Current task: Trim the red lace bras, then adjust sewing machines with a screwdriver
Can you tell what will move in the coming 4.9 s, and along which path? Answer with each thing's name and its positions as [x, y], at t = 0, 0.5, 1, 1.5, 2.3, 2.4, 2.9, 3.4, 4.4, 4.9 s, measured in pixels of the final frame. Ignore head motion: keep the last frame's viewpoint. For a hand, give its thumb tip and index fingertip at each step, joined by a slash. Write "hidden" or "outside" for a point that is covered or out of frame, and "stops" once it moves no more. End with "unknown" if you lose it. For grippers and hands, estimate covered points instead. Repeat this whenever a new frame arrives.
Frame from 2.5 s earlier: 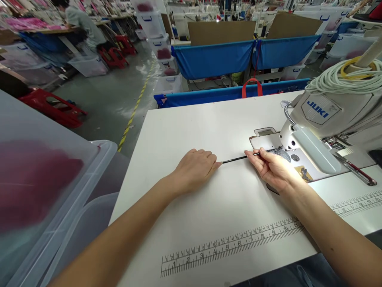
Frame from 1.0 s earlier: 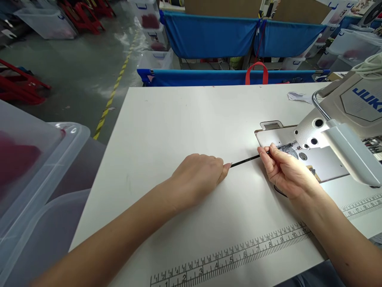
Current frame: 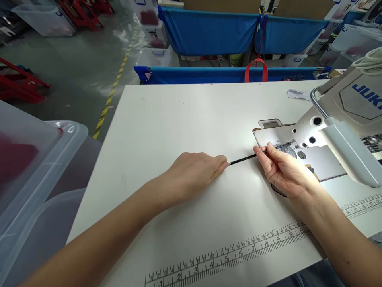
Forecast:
left hand: [223, 165]/[209, 175] [226, 172]/[209, 179] [223, 166]/[202, 179] [222, 166]/[203, 174] [216, 167]/[205, 170] [216, 167]/[206, 171] [216, 167]/[205, 172] [218, 167]/[205, 172] [217, 164]/[205, 168] [217, 162]/[205, 166]

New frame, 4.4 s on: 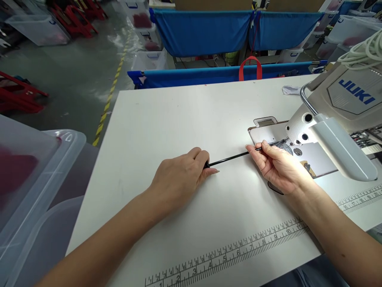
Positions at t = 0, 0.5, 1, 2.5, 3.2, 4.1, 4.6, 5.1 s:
long black screwdriver: [233, 157] [233, 157] [236, 159] [238, 158] [239, 161] hidden hidden [209, 212]
right hand: [263, 144]/[261, 144] [263, 144]/[261, 142] [264, 146]/[265, 142] [259, 143]/[266, 146] [262, 137]/[270, 145] unknown

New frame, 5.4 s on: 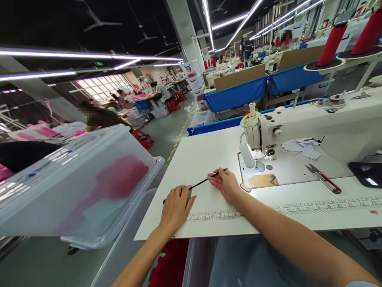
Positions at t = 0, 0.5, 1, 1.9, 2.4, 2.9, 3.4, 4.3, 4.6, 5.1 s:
long black screwdriver: [198, 184] [196, 188] [201, 188] [208, 169] [206, 167] [211, 169] [209, 168] [209, 168] [214, 168] [214, 169]
left hand: [192, 194]/[191, 187] [183, 198]/[185, 197] [189, 201]/[187, 192] [199, 168]/[194, 176] [199, 172]/[194, 178] [201, 171]/[200, 177] [202, 172]/[202, 177] [203, 171]/[204, 176] [203, 171]/[205, 175] [210, 172]/[202, 176]
right hand: [219, 169]/[215, 172] [204, 175]/[204, 179] [213, 172]/[211, 176] [216, 164]/[220, 167] [212, 160]/[212, 164] [224, 165]/[216, 164] [211, 162]/[217, 164] [213, 161]/[216, 163] [225, 166]/[219, 164] [227, 160]/[223, 163]

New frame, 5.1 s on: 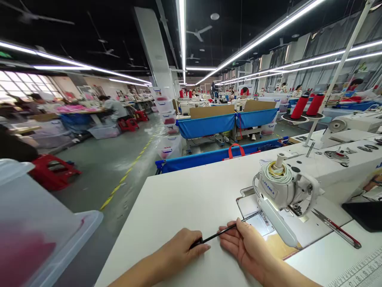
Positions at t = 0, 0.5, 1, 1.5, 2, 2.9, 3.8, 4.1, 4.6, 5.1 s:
long black screwdriver: [218, 234] [222, 235] [223, 236] [222, 238] [226, 238] [226, 238] [226, 230] [220, 225] [223, 217] [223, 217]
left hand: [211, 243]/[195, 252] [210, 246]/[200, 257] [204, 251]/[195, 257] [214, 250]/[202, 257] [220, 254]/[196, 270] [217, 255]/[198, 271] [208, 242]/[203, 241] [199, 235]/[197, 235] [203, 222]/[198, 224] [203, 222]/[198, 224]
right hand: [233, 216]/[232, 223] [238, 220]/[239, 222] [236, 224]/[240, 224] [237, 221]/[238, 223] [238, 220]/[237, 221] [235, 221]/[235, 223] [237, 215]/[237, 219] [236, 215]/[230, 213] [239, 209]/[234, 207] [240, 209]/[237, 208]

